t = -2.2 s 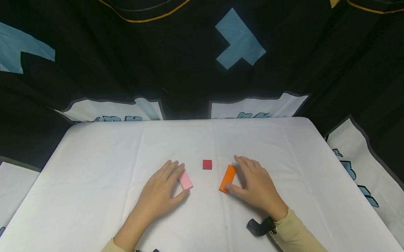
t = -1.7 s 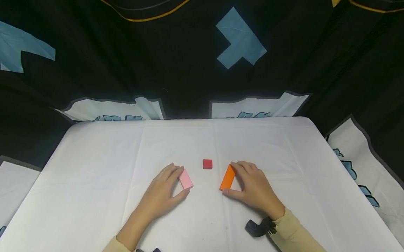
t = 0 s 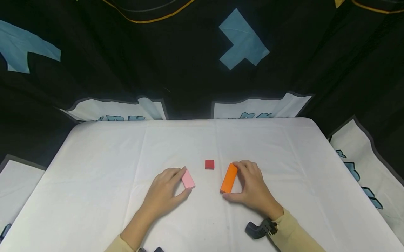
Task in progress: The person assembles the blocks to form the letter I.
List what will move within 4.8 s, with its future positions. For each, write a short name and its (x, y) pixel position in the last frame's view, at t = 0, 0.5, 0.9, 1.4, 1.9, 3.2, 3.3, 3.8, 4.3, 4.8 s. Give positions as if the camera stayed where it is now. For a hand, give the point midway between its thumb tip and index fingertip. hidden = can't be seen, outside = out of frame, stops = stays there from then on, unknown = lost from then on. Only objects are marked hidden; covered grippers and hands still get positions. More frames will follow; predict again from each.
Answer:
long orange block: (229, 178) (219, 196) (214, 212) (210, 224) stops
right hand: (222, 179) (211, 196) (207, 212) (203, 222) (203, 222) (203, 222) (203, 223) (204, 229) stops

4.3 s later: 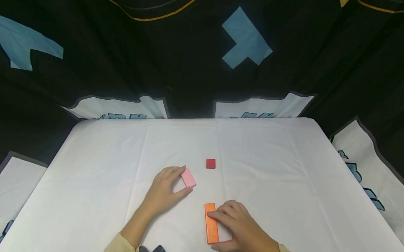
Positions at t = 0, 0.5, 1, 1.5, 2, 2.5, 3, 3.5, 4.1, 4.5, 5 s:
pink rectangular block: (188, 177) (188, 177) (189, 178) (201, 182) (206, 185) (209, 188) (210, 190) stops
left hand: (184, 176) (184, 178) (185, 178) (197, 183) (202, 186) (205, 189) (206, 191) stops

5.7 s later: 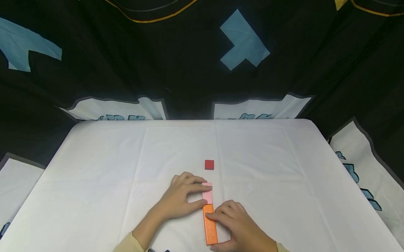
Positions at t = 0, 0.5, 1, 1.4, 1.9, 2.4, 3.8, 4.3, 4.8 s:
left hand: (205, 194) (205, 194) (205, 194) (205, 194) (205, 194) (205, 194) (195, 183) (179, 172) (179, 172)
right hand: (203, 230) (203, 231) (203, 231) (203, 231) (203, 231) (203, 230) (204, 231) (212, 221) (211, 210)

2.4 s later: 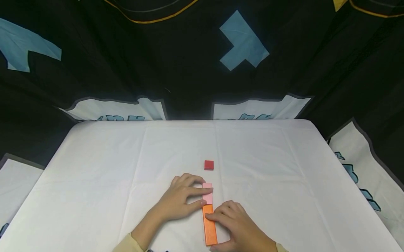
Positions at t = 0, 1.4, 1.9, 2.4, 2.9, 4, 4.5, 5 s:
left hand: (205, 195) (195, 183) (179, 173) (178, 172) (179, 172) (181, 169) (194, 161) (199, 162)
right hand: (203, 231) (204, 231) (211, 221) (210, 211) (205, 207) stops

